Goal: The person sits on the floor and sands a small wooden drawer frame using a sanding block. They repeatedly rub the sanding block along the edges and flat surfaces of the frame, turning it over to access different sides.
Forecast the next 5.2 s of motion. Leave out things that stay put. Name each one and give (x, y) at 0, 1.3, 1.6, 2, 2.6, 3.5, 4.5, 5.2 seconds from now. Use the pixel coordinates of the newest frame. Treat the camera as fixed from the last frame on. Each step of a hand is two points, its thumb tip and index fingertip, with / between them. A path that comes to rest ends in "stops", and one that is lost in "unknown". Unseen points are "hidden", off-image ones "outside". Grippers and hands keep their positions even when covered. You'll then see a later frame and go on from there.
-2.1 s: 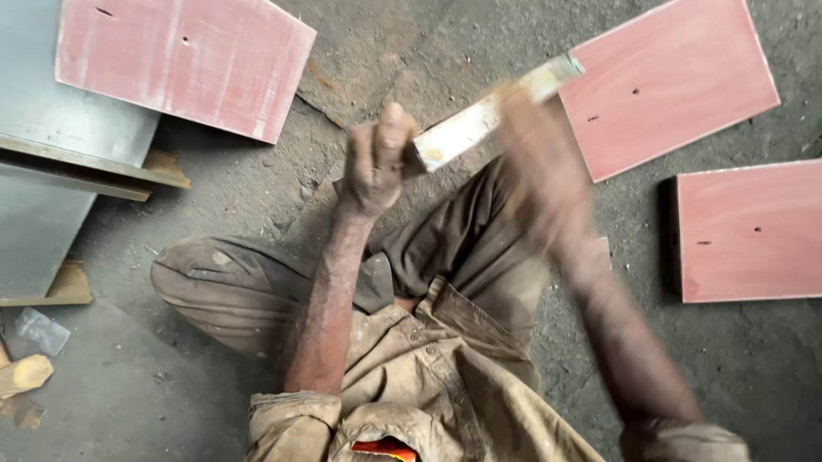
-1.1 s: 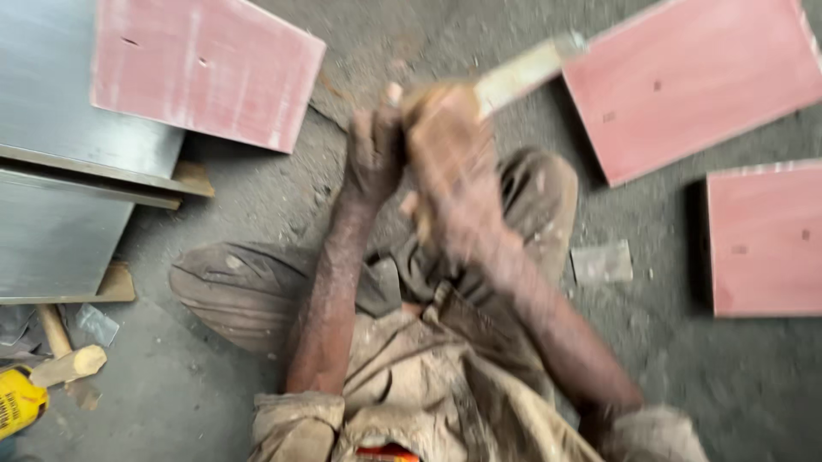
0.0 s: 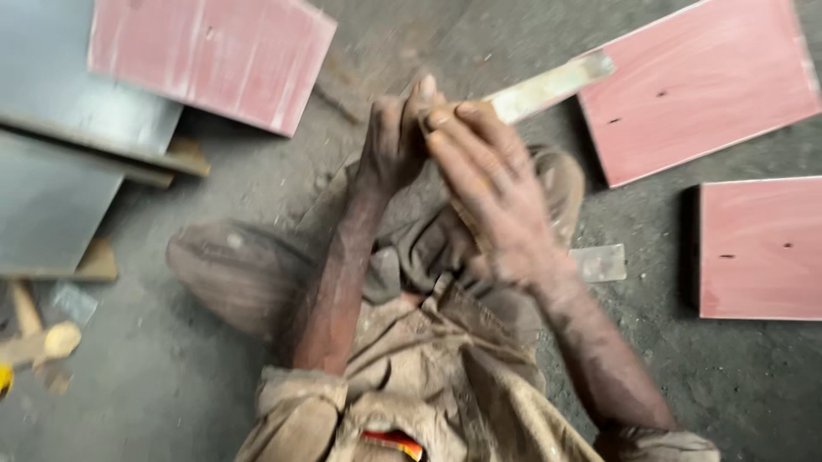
pink-faced shallow drawer frame: (516, 103) (498, 87) (473, 80) (488, 84) (493, 101) (488, 98) (410, 130) (411, 131)
tan sandpaper sanding pad: (465, 115) (437, 86) (385, 93) (425, 108) (525, 69) (561, 95) (447, 114) (555, 109)
left hand: (420, 93)/(420, 119) (368, 92)/(403, 113) (362, 85)/(395, 120) (385, 88)/(397, 87) (382, 98)/(417, 128) (393, 92)/(421, 121) (409, 110)/(386, 80) (301, 147)/(324, 161)
right hand: (511, 152)/(498, 91) (458, 140)/(466, 88) (448, 112)/(456, 71) (433, 190)/(425, 136) (514, 131)/(510, 80) (528, 99)/(516, 50) (462, 120)/(459, 79) (550, 130)/(564, 83)

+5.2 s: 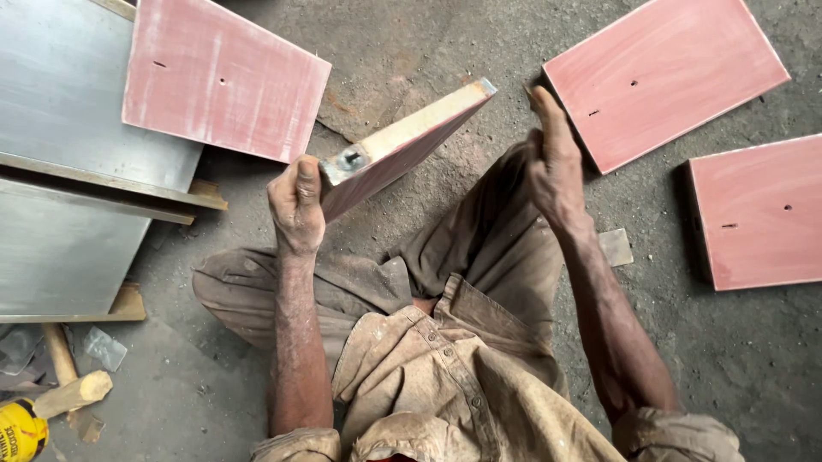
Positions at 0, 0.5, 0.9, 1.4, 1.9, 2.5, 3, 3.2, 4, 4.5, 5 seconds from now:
pink-faced shallow drawer frame: (405, 148) (429, 131) (400, 154) (396, 150) (394, 151) (362, 149) (367, 151) (390, 124) (402, 114) (400, 145) (398, 146)
tan sandpaper sanding pad: (536, 113) (401, 178) (457, 105) (401, 131) (476, 86) (377, 106) (447, 66) (327, 119) (350, 113) (489, 79) (477, 83)
left hand: (306, 172)/(328, 185) (302, 179)/(337, 190) (293, 176)/(329, 189) (306, 165)/(337, 181) (292, 170)/(331, 182) (267, 154)/(314, 168) (271, 147)/(317, 140) (282, 131)/(326, 145) (303, 135)/(334, 143) (296, 150)/(334, 167) (302, 149)/(336, 169)
right hand: (535, 132)/(540, 88) (430, 151)/(410, 136) (441, 145)/(427, 111) (437, 171)/(413, 133) (464, 125)/(449, 81) (385, 151)/(390, 103) (391, 135)/(414, 78) (337, 192)/(342, 132) (362, 190)/(363, 121) (483, 116)/(472, 66) (468, 132)/(450, 87)

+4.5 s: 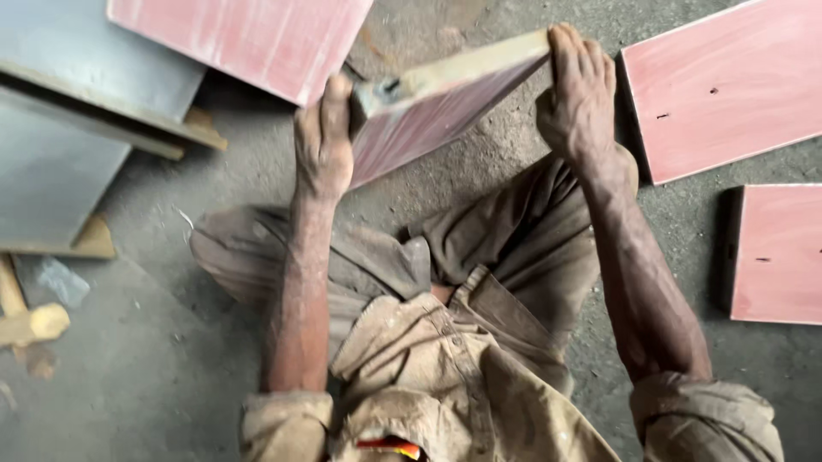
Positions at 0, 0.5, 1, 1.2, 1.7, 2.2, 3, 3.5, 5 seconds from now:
pink-faced shallow drawer frame: (443, 109) (444, 110) (450, 109) (441, 107) (465, 95) (463, 101) (471, 106) (456, 146) (436, 124)
tan sandpaper sanding pad: (556, 51) (548, 54) (469, 104) (454, 95) (493, 88) (421, 151) (427, 173) (474, 92) (511, 74)
left hand: (330, 94)/(363, 120) (338, 95)/(365, 124) (369, 100)/(385, 126) (372, 91)/(389, 122) (384, 81)/(400, 99) (417, 104)/(400, 74) (373, 122)/(386, 108) (376, 148)/(395, 167) (327, 140)/(366, 164)
right hand: (536, 92)/(542, 32) (521, 109)/(518, 52) (486, 128)/(445, 77) (491, 117)/(440, 84) (518, 118)/(485, 96) (463, 169)/(426, 134) (464, 172)/(426, 146) (467, 141)/(467, 85) (549, 103)/(517, 65)

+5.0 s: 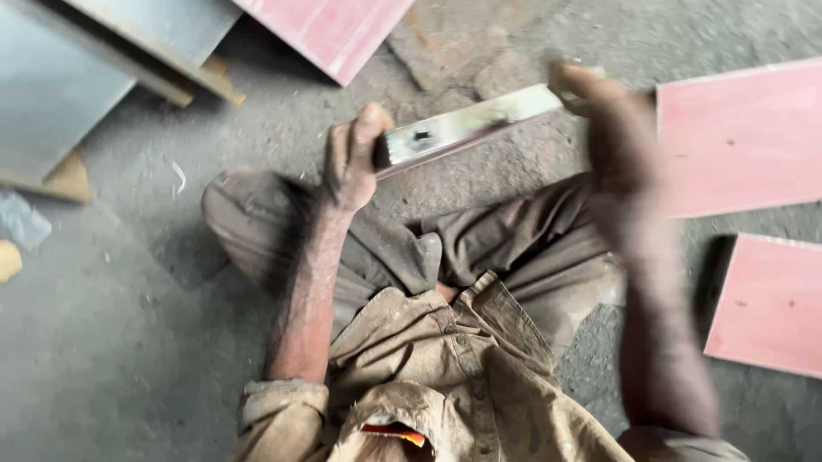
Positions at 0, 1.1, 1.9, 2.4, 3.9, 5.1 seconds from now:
pink-faced shallow drawer frame: (478, 122) (434, 109) (437, 107) (433, 111) (431, 107) (486, 85)
tan sandpaper sanding pad: (568, 87) (543, 28) hidden hidden (496, 17) (450, 45)
left hand: (361, 117)/(389, 148) (344, 67)/(380, 67) (348, 70)/(368, 106) (344, 54)/(387, 64) (326, 59)/(376, 73) (356, 41)/(398, 72)
right hand: (596, 123)/(579, 80) (506, 46)/(541, 4) (554, 24)/(552, 4) (521, 32)/(504, 15) (475, 81)/(494, 23) (443, 101)/(493, 24)

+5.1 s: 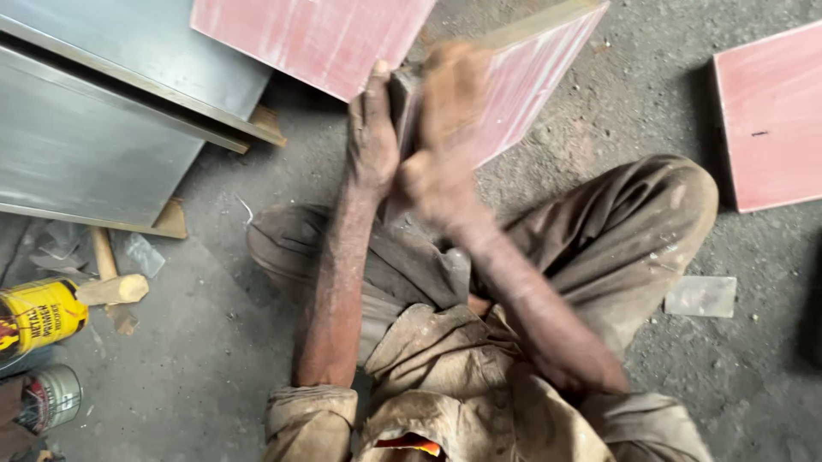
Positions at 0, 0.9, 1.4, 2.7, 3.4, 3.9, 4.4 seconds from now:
pink-faced shallow drawer frame: (498, 92) (502, 81) (544, 85) (437, 141) (453, 155) (489, 154) (436, 143)
tan sandpaper sanding pad: (452, 62) outside outside (706, 215) (554, 184) (614, 163) (598, 182)
left hand: (365, 76)/(414, 94) (343, 125)/(372, 115) (380, 114)/(404, 97) (383, 128)/(345, 87) (408, 156)/(372, 108) (474, 155)/(426, 89) (382, 135)/(346, 95)
right hand: (452, 117)/(495, 31) outside outside (683, 247)/(705, 228) (551, 200)/(543, 159) (617, 175)/(610, 149) (590, 210)/(598, 172)

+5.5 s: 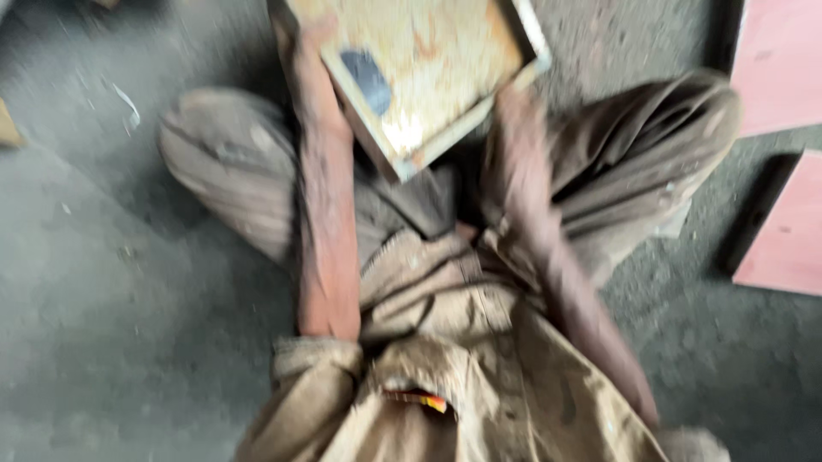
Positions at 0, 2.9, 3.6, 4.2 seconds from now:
pink-faced shallow drawer frame: (417, 62) (439, 67) (446, 68) (502, 19)
tan sandpaper sanding pad: (514, 92) (522, 96) (485, 120) (441, 108)
right hand: (500, 129)/(511, 82) (502, 122)/(511, 80) (470, 166)/(464, 128) (437, 145)/(452, 82)

